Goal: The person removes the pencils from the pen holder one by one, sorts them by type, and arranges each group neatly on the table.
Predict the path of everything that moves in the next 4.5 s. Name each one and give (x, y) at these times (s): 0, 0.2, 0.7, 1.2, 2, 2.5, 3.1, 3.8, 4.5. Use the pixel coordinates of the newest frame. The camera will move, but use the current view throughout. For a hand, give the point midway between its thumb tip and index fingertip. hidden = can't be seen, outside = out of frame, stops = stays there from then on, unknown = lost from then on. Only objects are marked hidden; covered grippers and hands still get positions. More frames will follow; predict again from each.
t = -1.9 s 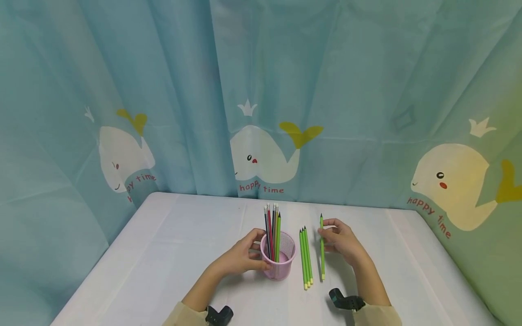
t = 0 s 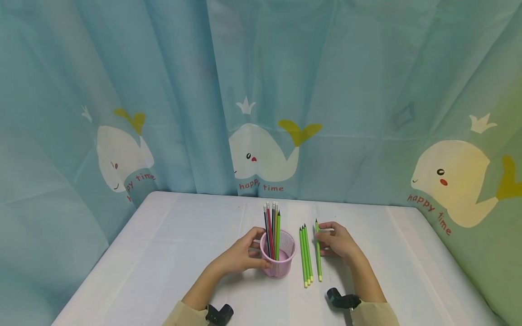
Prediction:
green pencil: (277, 236) (277, 236) (277, 236) (277, 236) (278, 236) (278, 236) (282, 235) (287, 232) (295, 224)
right hand: (318, 232) (317, 232) (299, 222) (279, 231) (279, 232) (278, 232) (280, 232) (287, 226) (298, 219)

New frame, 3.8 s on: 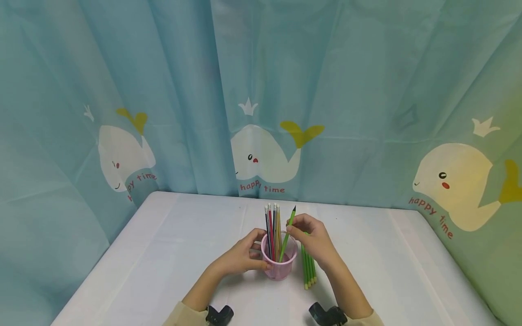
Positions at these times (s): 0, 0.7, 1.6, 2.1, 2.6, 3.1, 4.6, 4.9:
green pencil: (288, 234) (297, 226) (308, 219) (316, 218) (329, 218) (329, 226) (315, 251) (315, 251)
right hand: (288, 228) (299, 221) (310, 216) (320, 211) (332, 208) (330, 213) (319, 232) (316, 234)

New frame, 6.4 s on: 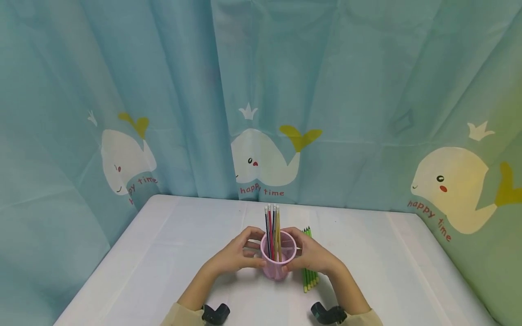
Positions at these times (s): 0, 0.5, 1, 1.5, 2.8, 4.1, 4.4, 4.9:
dark green striped pencil: (268, 234) (268, 234) (269, 228) (269, 227) (246, 211) (230, 227) (233, 236) (237, 247)
left hand: (265, 248) (258, 227) (268, 223) (270, 227) (245, 206) (231, 216) (235, 224) (240, 236)

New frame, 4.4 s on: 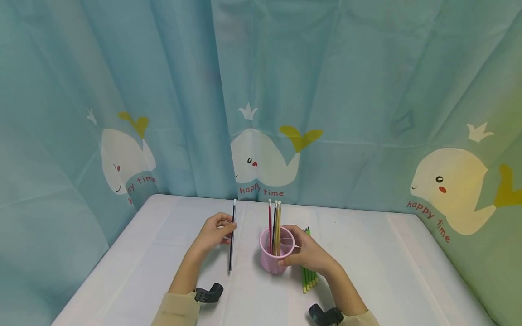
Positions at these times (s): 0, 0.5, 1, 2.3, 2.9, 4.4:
dark green striped pencil: (232, 235) (236, 247) (237, 252) (237, 259) stops
red striped pencil: (270, 227) (270, 227) (270, 227) (270, 227) (265, 227) (254, 224)
left hand: (234, 224) (239, 236) (240, 240) (263, 220) (264, 223) (253, 215)

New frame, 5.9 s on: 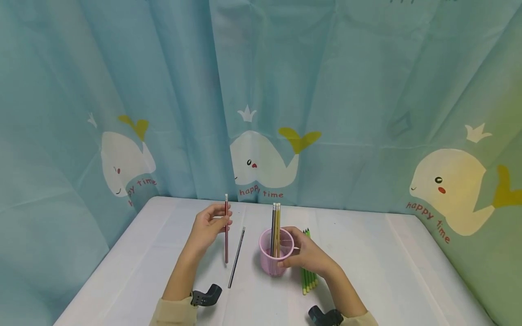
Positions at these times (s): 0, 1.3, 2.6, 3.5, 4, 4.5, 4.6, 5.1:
red striped pencil: (226, 229) (230, 254) stops
dark blue striped pencil: (272, 230) (272, 230) (272, 230) (271, 229) (264, 225) (255, 223) (253, 222) (246, 218)
left hand: (229, 213) (232, 232) (257, 218) (270, 229) (262, 220) (252, 216) (249, 214) (240, 206)

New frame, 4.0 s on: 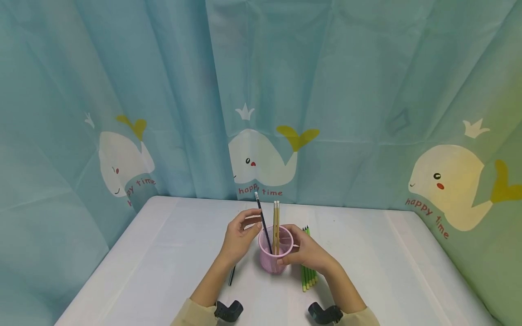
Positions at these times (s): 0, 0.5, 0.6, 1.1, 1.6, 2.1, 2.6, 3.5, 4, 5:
dark blue striped pencil: (263, 223) (255, 222) (253, 220) (245, 216) (233, 212) (224, 216) (219, 226) (220, 244) (220, 249) (225, 261)
left hand: (261, 219) (251, 215) (248, 213) (239, 205) (226, 201) (219, 203) (220, 210) (224, 227) (225, 233) (228, 228)

